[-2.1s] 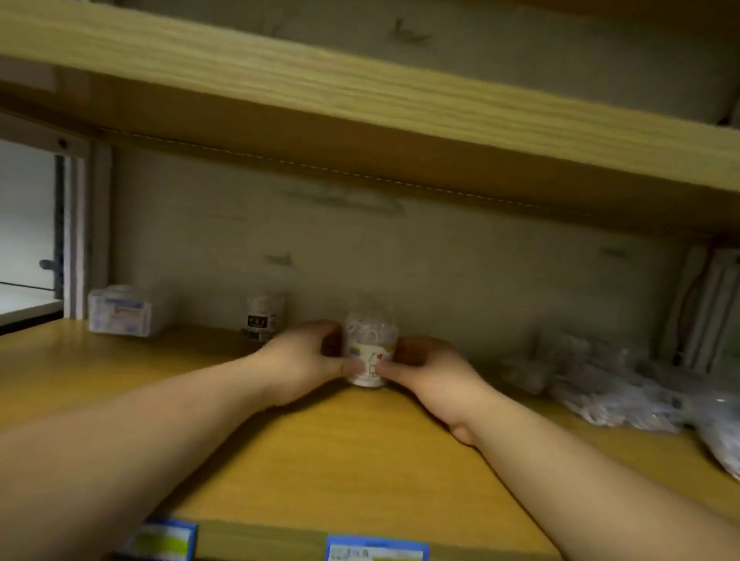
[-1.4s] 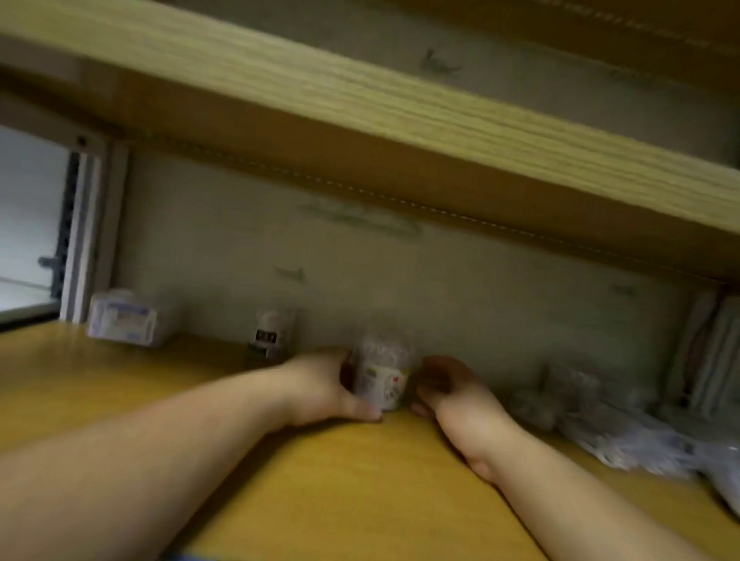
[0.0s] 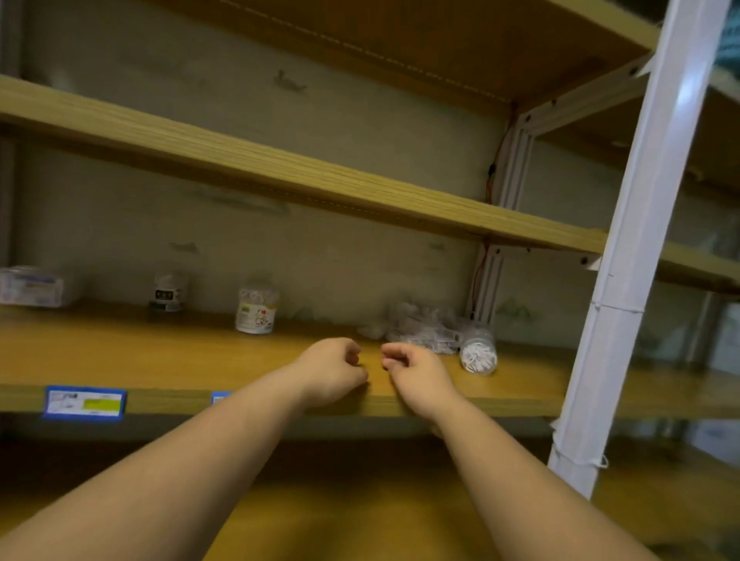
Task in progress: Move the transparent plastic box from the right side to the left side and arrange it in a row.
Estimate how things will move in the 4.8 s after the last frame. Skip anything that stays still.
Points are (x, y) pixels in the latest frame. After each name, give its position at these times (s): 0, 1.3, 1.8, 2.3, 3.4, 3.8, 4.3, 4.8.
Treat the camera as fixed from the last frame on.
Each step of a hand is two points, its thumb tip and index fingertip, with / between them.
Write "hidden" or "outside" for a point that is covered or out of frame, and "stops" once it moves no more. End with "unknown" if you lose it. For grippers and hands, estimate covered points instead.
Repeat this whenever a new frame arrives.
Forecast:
flat clear box with blue label: hidden (424, 339) (416, 325) (406, 324) (431, 356) (427, 358) (374, 354) outside
left hand: (367, 371)/(359, 346) (406, 347)/(398, 331) (405, 324)/(397, 323) (394, 315)/(394, 314) (421, 348)/(405, 336) (419, 354)/(399, 338) (371, 342)/(347, 343) outside
right hand: (387, 360)/(380, 346) (437, 353)/(426, 341) (408, 335)/(419, 349) (413, 339)/(416, 308) (443, 363)/(449, 351) (445, 356)/(444, 352) (389, 358)/(393, 360) (17, 305)/(25, 310)

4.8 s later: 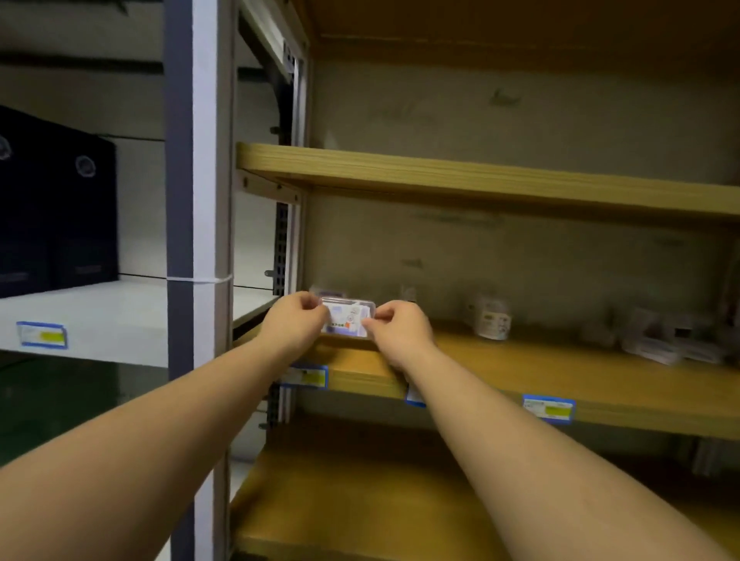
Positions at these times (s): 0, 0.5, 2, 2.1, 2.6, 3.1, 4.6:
flat clear box with blue label: (347, 317) (338, 326) (326, 302) stops
left hand: (327, 309)/(329, 309) (318, 319)/(316, 310) (321, 306)/(306, 307) (335, 304)/(322, 310) (584, 334)/(568, 332) (586, 366)/(572, 358) (645, 339)/(635, 337)
right hand: (366, 318)/(368, 321) (351, 334)/(354, 329) (359, 314)/(367, 315) (392, 304)/(394, 304) (599, 355)/(594, 346) (615, 358)/(605, 343) (681, 351)/(674, 347)

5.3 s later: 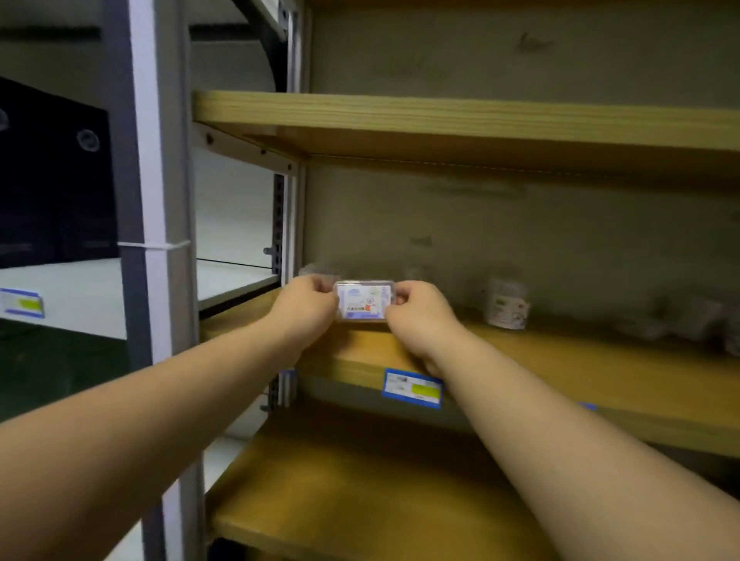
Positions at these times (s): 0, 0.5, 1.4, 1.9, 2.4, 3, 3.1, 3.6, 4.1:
flat clear box with blue label: (364, 301) (315, 300) (322, 290) stops
left hand: (334, 300)/(345, 301) (282, 293)/(293, 296) (300, 286)/(301, 274) (319, 274)/(316, 244) (665, 337)/(653, 316) (728, 359)/(712, 347) (726, 359)/(701, 344) (699, 331)/(642, 310) (638, 287)/(629, 305)
right hand: (393, 308)/(376, 298) (334, 305)/(322, 290) (340, 309)/(330, 291) (358, 303)/(361, 281) (719, 341)/(692, 324) outside outside (713, 329)/(686, 327) (682, 323)/(670, 321)

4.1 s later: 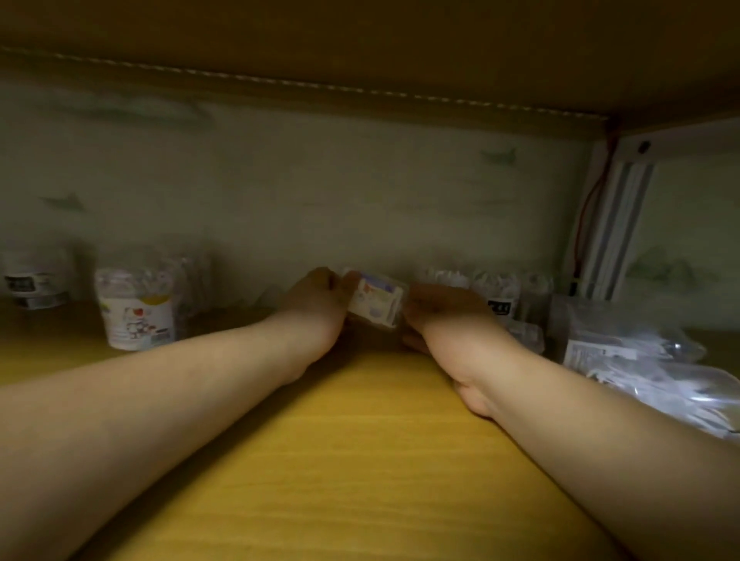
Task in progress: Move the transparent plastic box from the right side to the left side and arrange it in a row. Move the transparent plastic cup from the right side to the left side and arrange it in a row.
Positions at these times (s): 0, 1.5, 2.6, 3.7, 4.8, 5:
flat clear box with blue label: (375, 300) (418, 398) outside outside outside outside
left hand: (352, 262)/(355, 288) (343, 460)/(375, 406) outside outside outside outside
right hand: (411, 308)/(391, 309) (496, 432)/(467, 390) outside outside outside outside

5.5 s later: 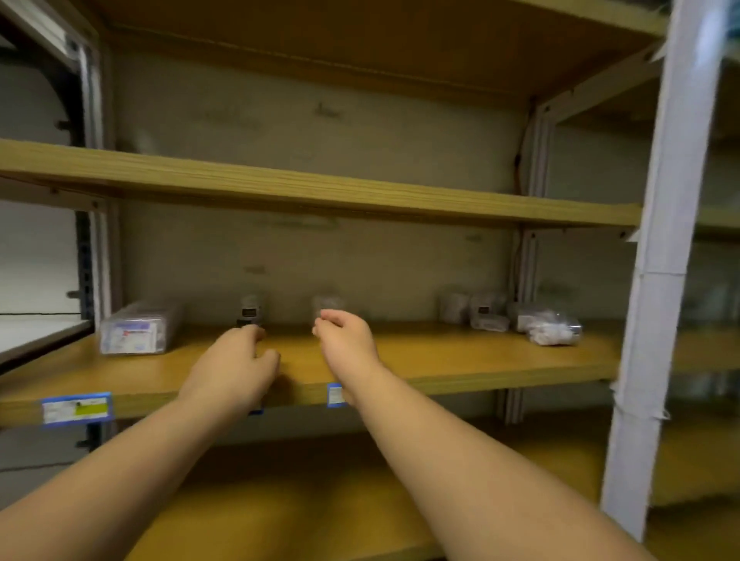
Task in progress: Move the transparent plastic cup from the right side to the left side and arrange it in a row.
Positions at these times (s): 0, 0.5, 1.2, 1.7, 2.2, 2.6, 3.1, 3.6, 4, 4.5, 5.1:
clear cup with cartoon figure label: (453, 307) (453, 307) (453, 307) (452, 303) (435, 304) (443, 300) (486, 326) (483, 329) (428, 324) (347, 331) (341, 325)
left hand: (274, 348)/(265, 327) (479, 326)/(469, 316) (481, 332)/(483, 328) (453, 308)/(440, 295) (451, 298)/(432, 295) (464, 288)/(442, 293) (516, 333)/(494, 324) (507, 350)/(478, 331) (454, 337)/(427, 326) (360, 345)/(339, 329) (354, 337)/(337, 327)
right hand: (319, 325)/(318, 313) (508, 327)/(494, 315) (512, 337)/(489, 318) (462, 309)/(455, 308) (452, 307)/(445, 304) (454, 292)/(451, 293) (513, 333)/(507, 322) (508, 344)/(493, 322) (452, 340)/(442, 318) (363, 345)/(359, 322) (356, 341)/(353, 320)

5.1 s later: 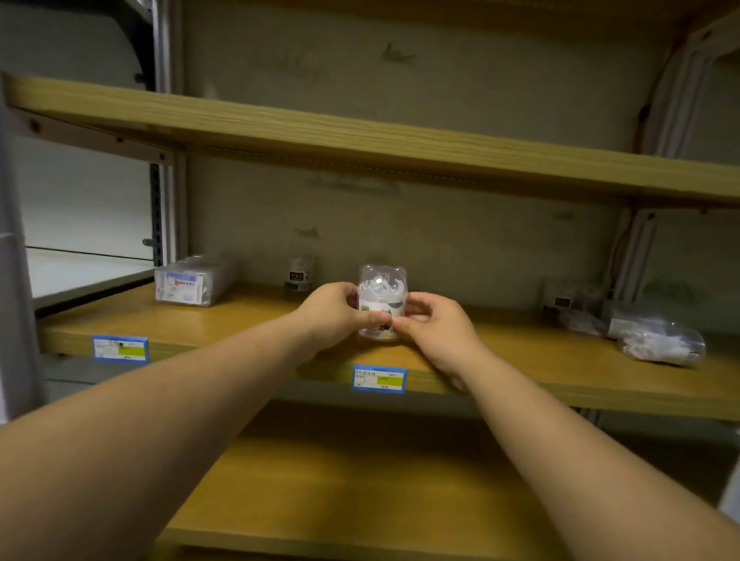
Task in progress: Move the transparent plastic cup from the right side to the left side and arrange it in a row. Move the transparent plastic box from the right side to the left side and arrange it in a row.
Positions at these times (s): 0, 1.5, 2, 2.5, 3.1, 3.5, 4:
flat clear box with blue label: (582, 323) (582, 323) (582, 323) (582, 323) (580, 318) (568, 324) (550, 327)
left hand: (392, 317)/(377, 303) (359, 281)/(351, 298) (534, 366)/(512, 346) (536, 355)/(520, 341) (593, 330)/(575, 303) (588, 331)/(576, 323) (551, 321)/(543, 316)
right hand: (394, 322)/(395, 297) (440, 320)/(439, 299) (576, 348)/(557, 325) (570, 342)/(555, 322) (614, 336)/(606, 338) (606, 335)/(592, 331) (594, 326)/(582, 322)

